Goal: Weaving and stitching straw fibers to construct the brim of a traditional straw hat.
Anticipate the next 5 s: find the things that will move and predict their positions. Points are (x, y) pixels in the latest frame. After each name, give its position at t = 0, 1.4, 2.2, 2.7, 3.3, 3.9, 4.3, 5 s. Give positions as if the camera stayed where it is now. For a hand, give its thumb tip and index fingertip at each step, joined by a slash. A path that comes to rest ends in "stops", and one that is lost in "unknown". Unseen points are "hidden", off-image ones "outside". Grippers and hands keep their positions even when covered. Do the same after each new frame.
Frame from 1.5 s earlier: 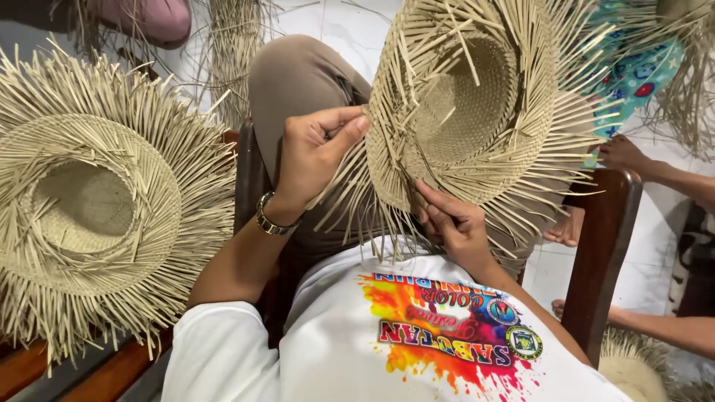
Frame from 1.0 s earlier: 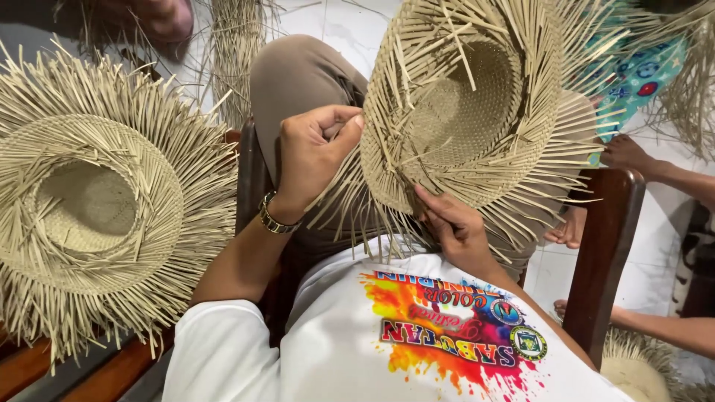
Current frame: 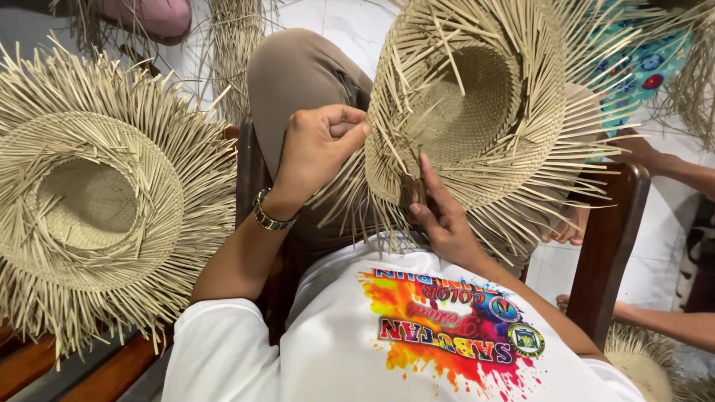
thin wooden-handled weaving needle: (421, 168) (391, 151) (420, 154) (410, 149) (393, 153) stops
left hand: (365, 127)/(369, 116) (355, 137)/(362, 129) (363, 150)/(375, 143) (361, 141)/(371, 136) (357, 139)/(370, 136) (365, 131)/(376, 131) stops
right hand: (420, 202)/(434, 152) (408, 186)/(390, 153) (391, 156)/(414, 178) (423, 189)/(408, 151) (426, 193)/(403, 165) (422, 193)/(401, 166) (421, 192)/(401, 162) (417, 188)/(399, 163)

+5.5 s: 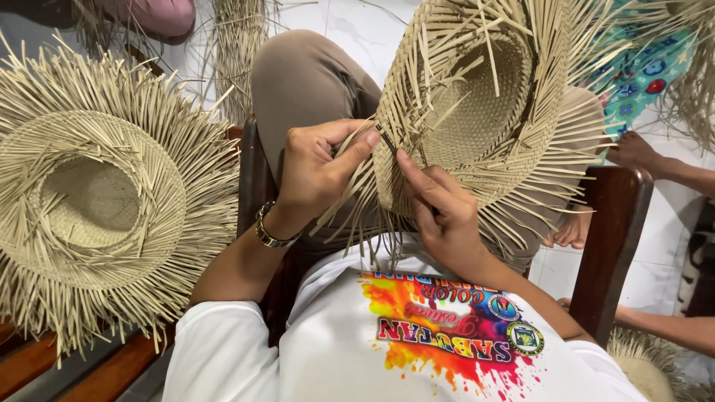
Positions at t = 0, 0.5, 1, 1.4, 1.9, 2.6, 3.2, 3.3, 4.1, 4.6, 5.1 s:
thin wooden-handled weaving needle: (393, 148) (390, 149) (394, 145) (395, 137) (384, 141) (380, 139) (377, 140) (377, 140) (375, 146) (386, 142) (391, 151)
left hand: (371, 134)/(381, 132) (360, 127)/(377, 133) (365, 128)/(378, 136) (341, 113)/(369, 129) (355, 159)/(367, 170) (367, 126)/(364, 126) (361, 129)/(364, 124) (360, 127)/(362, 122) (360, 129)/(358, 124) (339, 122)/(338, 130) (368, 136)/(381, 136)
right hand: (413, 185)/(401, 156) (411, 187)/(398, 162) (419, 178)/(399, 154) (410, 170)/(403, 144) (399, 174)/(390, 149) (397, 179)/(390, 151) (395, 180)/(388, 153) (395, 180)/(388, 153) (390, 183)/(380, 158) (398, 178)/(392, 147) (411, 189)/(399, 159)

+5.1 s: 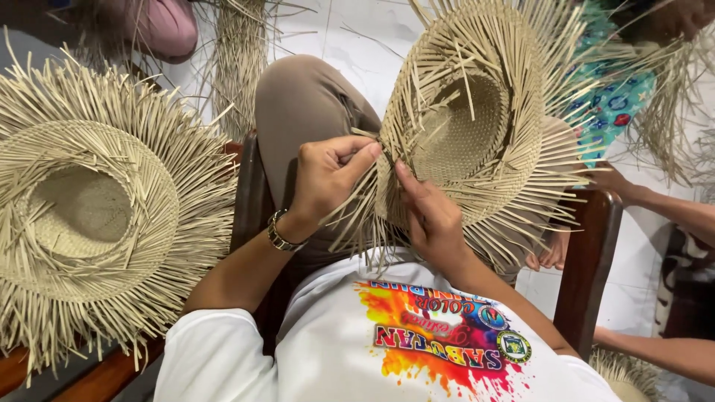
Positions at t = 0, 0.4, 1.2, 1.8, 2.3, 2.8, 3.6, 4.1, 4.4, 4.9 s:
thin wooden-handled weaving needle: (392, 161) (401, 177) (401, 188) (401, 186) (404, 188) (399, 189) (409, 182) (418, 167) (432, 149) (426, 167)
left hand: (371, 146)/(382, 146) (377, 148)/(385, 151) (362, 122)/(369, 117) (359, 130)/(365, 125) (360, 140)/(360, 130) (362, 142)/(360, 131) (356, 139)/(358, 126) stops
right hand: (409, 197)/(399, 168) (422, 202)/(405, 179) (423, 216)/(408, 189) (417, 213)/(403, 185) (400, 208)/(395, 182) (380, 211)/(395, 183) (395, 197)/(400, 201) (390, 147)/(393, 141) (396, 166)/(399, 170) (390, 176)/(394, 178)

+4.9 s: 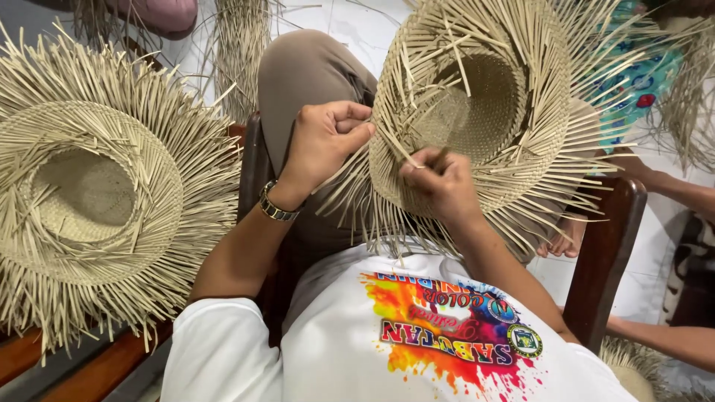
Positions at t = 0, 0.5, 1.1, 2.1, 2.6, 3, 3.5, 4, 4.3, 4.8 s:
thin wooden-handled weaving needle: (440, 156) (449, 153) (405, 136) (386, 136) (422, 151) (398, 152) (414, 165) (411, 147) (390, 149) (389, 149)
right hand: (401, 166)/(405, 168) (413, 160)/(411, 154) (410, 175)/(404, 141) (399, 170)/(393, 139) (414, 169)/(409, 150) (415, 186)/(397, 159) (385, 162)/(403, 172) (403, 156)/(406, 134) (413, 188)/(394, 157) (402, 181)/(387, 153)

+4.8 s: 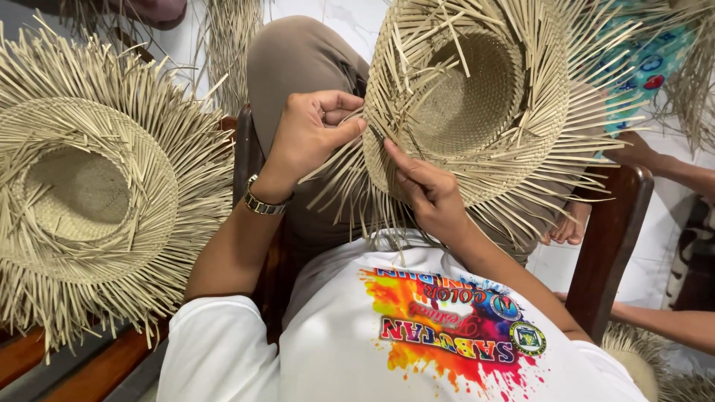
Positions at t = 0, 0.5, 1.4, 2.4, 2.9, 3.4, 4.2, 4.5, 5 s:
unfinished woven straw hat: (466, 94) (467, 93) (467, 92) (463, 92) (465, 89) (466, 89) (457, 90) (452, 79) (459, 87)
thin wooden-handled weaving needle: (383, 138) (387, 138) (385, 137) (379, 133) (379, 131) (373, 125) (363, 128) (350, 113) (350, 125)
left hand: (354, 123)/(365, 104) (355, 124)/(363, 105) (350, 119)/(360, 104) (353, 121)/(361, 103) (352, 121)/(358, 104) (355, 123)/(361, 110) (343, 113)/(356, 133) (329, 123)/(346, 139) (338, 123)/(336, 122)
right hand: (398, 171)/(381, 143) (403, 174)/(384, 141) (406, 168)/(385, 140) (397, 171)/(379, 137) (404, 161)/(379, 137) (390, 159)/(374, 131) (382, 161)/(368, 136) (374, 150)/(359, 122) (372, 163)/(358, 130)

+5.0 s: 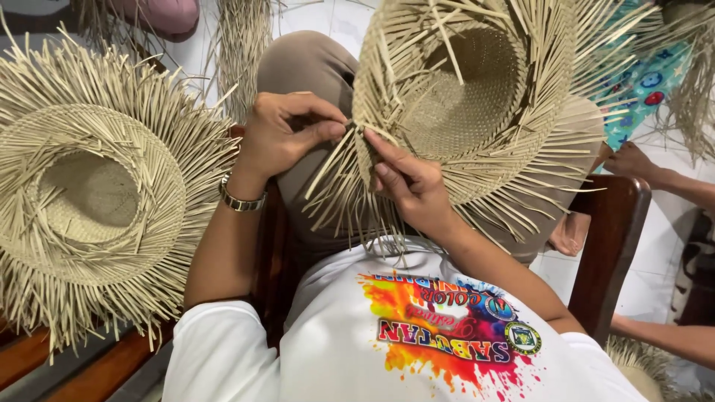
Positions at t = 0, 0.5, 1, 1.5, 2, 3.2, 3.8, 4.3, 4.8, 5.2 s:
thin wooden-handled weaving needle: (359, 127) (360, 128) (362, 128) (366, 126) (365, 128) (394, 153) (392, 142) (403, 161) (405, 162) (453, 131)
left hand: (348, 125)/(346, 124) (345, 125)/(347, 122) (348, 122)/(350, 119) (354, 123)/(349, 118) (354, 121)/(349, 116) (363, 124)/(370, 123) (365, 120)/(370, 125) (351, 111)/(354, 104) (351, 115)/(352, 108) (352, 129)/(353, 116)
right hand: (379, 165)/(367, 132) (378, 166)/(369, 134) (380, 165)/(369, 136) (384, 169)/(377, 136) (382, 168)/(374, 136) (405, 167)/(388, 162) (414, 167)/(400, 148) (422, 184)/(406, 167) (414, 185)/(403, 160) (424, 124)/(425, 120)

